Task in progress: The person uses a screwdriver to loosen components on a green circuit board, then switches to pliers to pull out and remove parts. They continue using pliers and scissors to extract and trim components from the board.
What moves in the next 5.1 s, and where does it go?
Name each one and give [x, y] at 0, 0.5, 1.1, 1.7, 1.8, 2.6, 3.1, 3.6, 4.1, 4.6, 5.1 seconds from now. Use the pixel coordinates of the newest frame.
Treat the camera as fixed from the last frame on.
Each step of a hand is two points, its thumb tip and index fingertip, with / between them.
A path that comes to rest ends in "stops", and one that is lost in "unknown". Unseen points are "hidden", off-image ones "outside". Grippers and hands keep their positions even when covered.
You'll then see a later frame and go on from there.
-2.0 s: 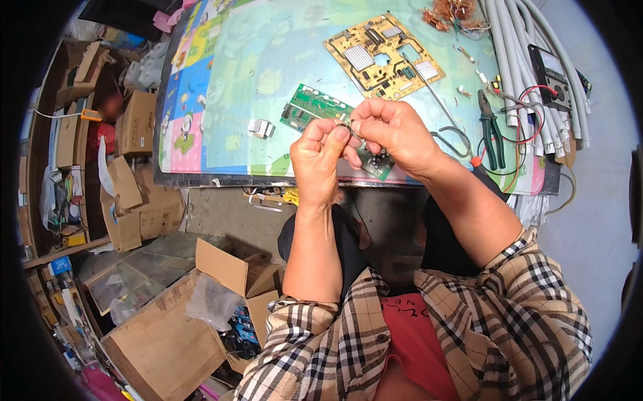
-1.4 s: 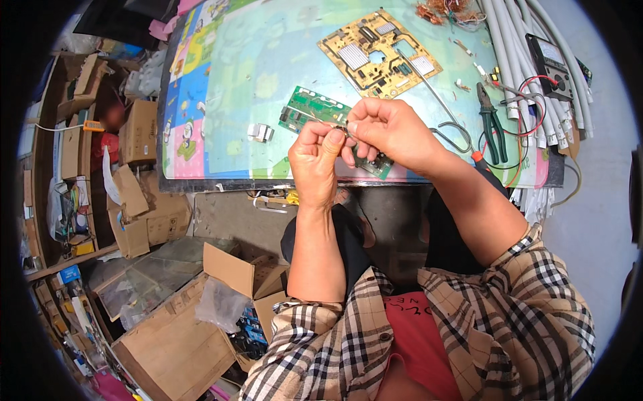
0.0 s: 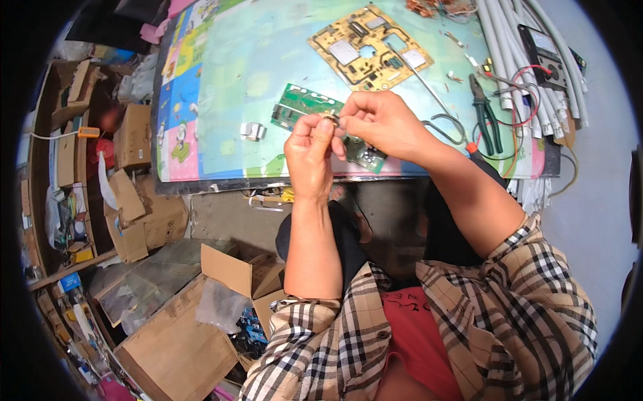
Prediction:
large black metal scissors: [438, 126] [438, 126] [383, 139] [344, 173] [344, 173] [344, 168] [340, 165] [372, 111] [359, 117] [387, 95] [386, 96]
small coil component with yellow tape: [333, 118] [330, 115] [307, 117] [300, 115] [300, 115] [305, 111] [305, 109] [328, 121] [364, 136] [367, 143] [368, 135]
left hand: [324, 120]/[327, 120] [322, 114]/[325, 116] [304, 122]/[303, 114] [298, 120]/[297, 109] [297, 120]/[297, 110] [304, 117]/[302, 112] [306, 114]/[305, 111] [322, 124]/[325, 119] [358, 136]/[357, 134] [359, 144]/[360, 133] [366, 136]/[356, 131]
right hand: [343, 124]/[348, 127] [440, 126]/[438, 116] [402, 143]/[397, 164] [373, 155]/[370, 204] [373, 155]/[370, 204] [370, 151]/[369, 205] [366, 148]/[360, 197] [370, 128]/[383, 132] [371, 138]/[386, 130] [377, 138]/[384, 128] [371, 134]/[382, 124]

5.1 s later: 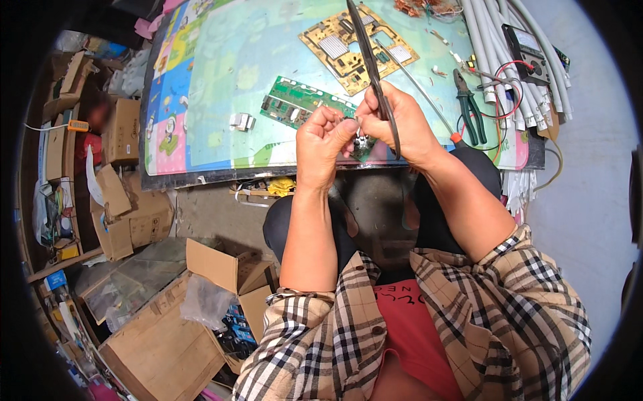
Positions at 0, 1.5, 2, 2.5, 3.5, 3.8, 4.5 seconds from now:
large black metal scissors: [374, 78] [415, 74] [418, 101] [395, 92] stops
small coil component with yellow tape: [356, 121] [338, 116] [335, 113] [329, 109] [320, 104] stops
left hand: [354, 122]/[344, 119] [329, 115]/[335, 103] [330, 110]/[326, 101] [327, 109]/[324, 103] [303, 97]/[307, 103] [299, 98]/[302, 108] [300, 95]/[310, 107]
right hand: [358, 120]/[370, 110] [404, 105]/[414, 100] [434, 119]/[433, 115] [340, 110]/[341, 102] [332, 95]/[330, 101] [326, 105]/[329, 104] [326, 102]/[331, 111]

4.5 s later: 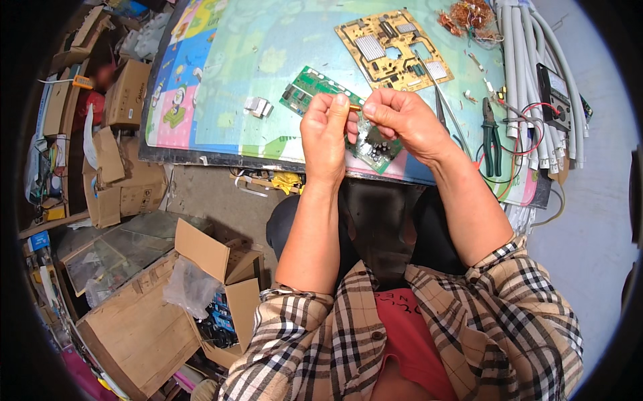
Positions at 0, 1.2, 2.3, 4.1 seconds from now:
small coil component with yellow tape: [355, 106] [355, 105] [331, 97] [338, 103]
left hand: [340, 93]/[346, 108] [349, 100]/[355, 121] [325, 94]/[336, 117] [335, 99]/[339, 125]
right hand: [365, 106]/[367, 116] [377, 114]/[383, 123] [373, 113]/[379, 124] [378, 124]/[383, 142]

